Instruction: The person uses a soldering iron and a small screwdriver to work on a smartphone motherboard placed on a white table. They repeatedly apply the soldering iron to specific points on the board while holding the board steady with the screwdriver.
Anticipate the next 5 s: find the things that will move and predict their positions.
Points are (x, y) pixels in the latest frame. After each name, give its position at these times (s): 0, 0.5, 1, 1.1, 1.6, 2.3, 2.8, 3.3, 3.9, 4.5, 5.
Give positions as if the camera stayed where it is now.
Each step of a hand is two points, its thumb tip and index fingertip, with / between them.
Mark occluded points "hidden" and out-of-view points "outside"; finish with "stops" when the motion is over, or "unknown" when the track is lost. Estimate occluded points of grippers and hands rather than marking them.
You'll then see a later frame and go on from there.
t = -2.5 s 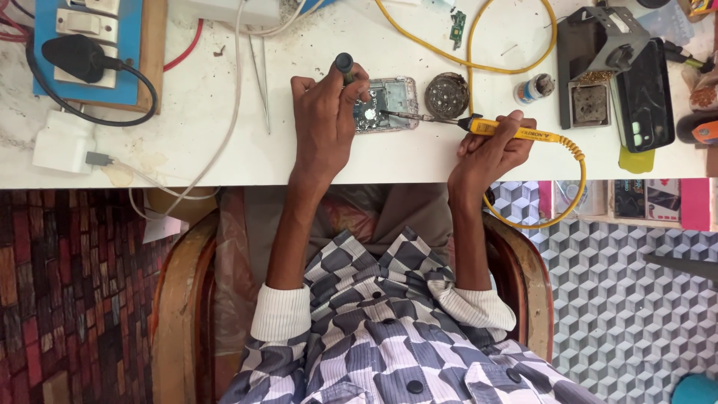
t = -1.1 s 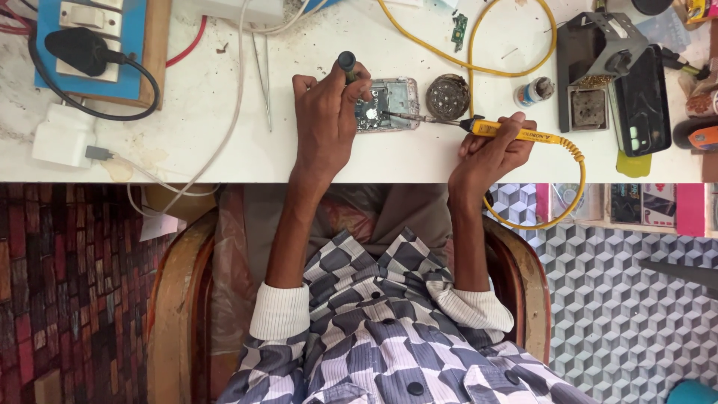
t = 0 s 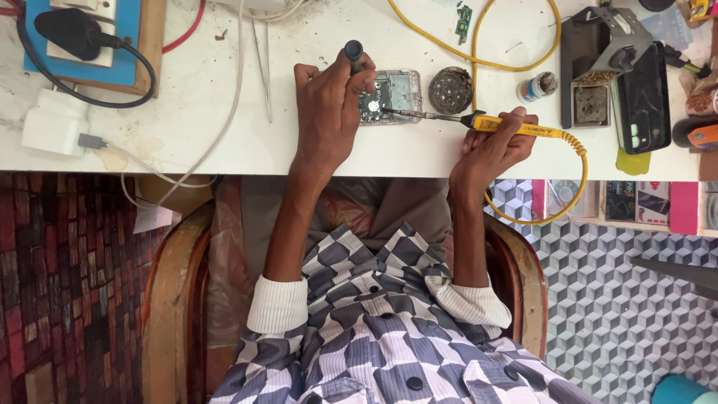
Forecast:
right hand: (524, 111)/(505, 124) (526, 111)/(504, 122) (530, 110)/(507, 122) (531, 109)/(506, 119) (523, 104)/(502, 117) (523, 111)/(497, 117) (506, 118)/(489, 129) (525, 124)/(503, 132) (513, 119)/(494, 130) (516, 119)/(496, 129) (513, 127)/(494, 133)

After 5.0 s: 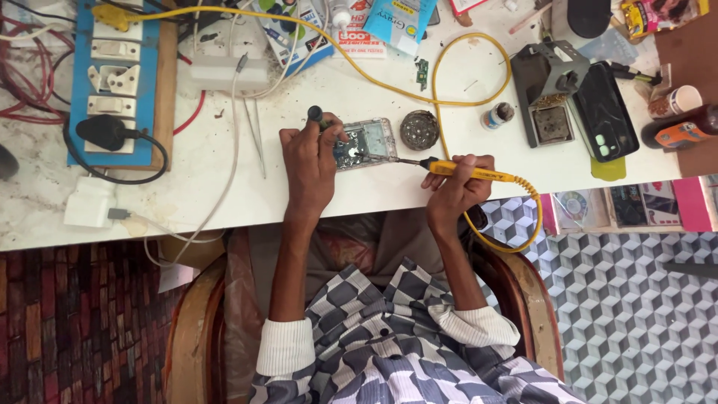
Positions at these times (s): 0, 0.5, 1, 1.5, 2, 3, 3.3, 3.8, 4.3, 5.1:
yellow soldering iron: (444, 167) (452, 173) (440, 176) (451, 175) (445, 181) (469, 180) (485, 182) (454, 156) (445, 166) (455, 174)
right hand: (473, 157)/(460, 164) (483, 164)/(469, 172) (470, 165)/(460, 173) (480, 173)/(470, 174) (474, 176)/(463, 179) (505, 178)/(478, 175) (530, 175)/(491, 176) (483, 147)/(457, 153) (472, 155)/(452, 163) (486, 165)/(464, 171)

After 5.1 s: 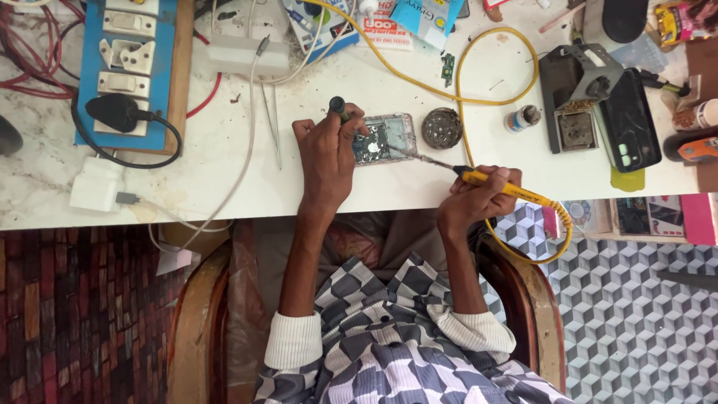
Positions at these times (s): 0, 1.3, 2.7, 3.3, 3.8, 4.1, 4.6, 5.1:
yellow soldering iron: (476, 177) (465, 163) (456, 178) (460, 185) (470, 189) (460, 185) (449, 200) (437, 216)
right hand: (510, 171)/(485, 175) (493, 150)/(468, 161) (480, 168)/(463, 173) (487, 175)/(467, 181) (498, 181)/(480, 185) (488, 181)/(474, 181) (470, 196)/(461, 196) (432, 213)/(433, 207)

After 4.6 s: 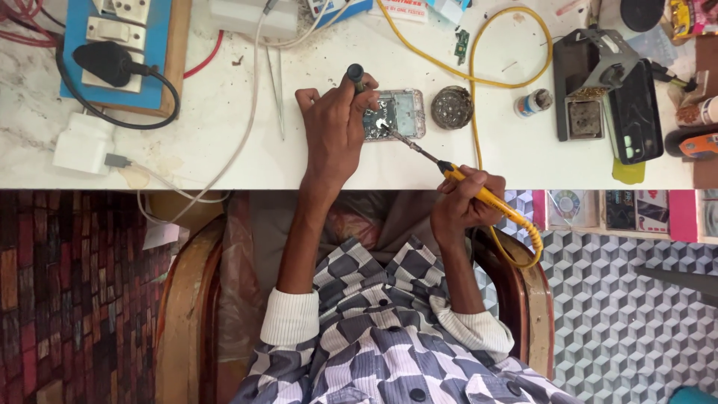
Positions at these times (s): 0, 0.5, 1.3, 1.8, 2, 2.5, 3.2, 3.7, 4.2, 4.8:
yellow soldering iron: (458, 177) (444, 194) (475, 199) (525, 196) (504, 192) (455, 206) (433, 203) (436, 213) (425, 206) (444, 211)
small dark green screwdriver: (358, 80) (363, 71) (363, 71) (365, 76) (372, 79) (360, 88) (351, 91) stops
left hand: (368, 89)/(374, 83) (374, 84)/(379, 79) (376, 79)/(383, 80) (381, 86)/(384, 94) (380, 85)/(385, 88) (376, 93)/(382, 91) (370, 93)/(377, 94) stops
right hand: (481, 174)/(470, 175) (439, 191)/(440, 185) (461, 198)/(478, 189) (541, 197)/(539, 192) (499, 195)/(508, 182) (452, 204)/(462, 196) (425, 200)/(434, 194) (426, 208)/(433, 202) (414, 203)/(423, 195) (435, 210)/(444, 204)

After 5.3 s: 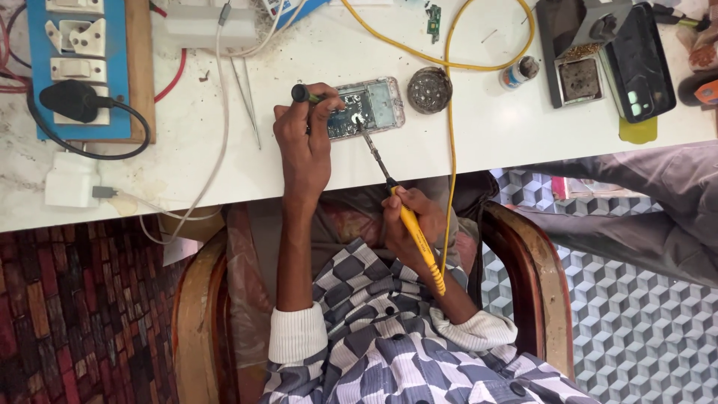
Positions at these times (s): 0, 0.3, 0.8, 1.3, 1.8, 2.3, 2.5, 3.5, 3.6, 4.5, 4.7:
yellow soldering iron: (403, 205) (403, 207) (413, 209) (406, 209) (409, 203) (411, 204) (424, 204) (411, 202) (410, 204) (400, 206) (409, 202)
right hand: (392, 193)/(400, 190) (393, 195)/(403, 195) (401, 201)/(409, 191) (394, 193)/(404, 192) (398, 194)/(407, 187) (399, 195)/(409, 191) (414, 194)/(424, 191) (397, 194)/(406, 189) (399, 194)/(407, 190) (389, 195)/(400, 193) (397, 193)/(408, 191)

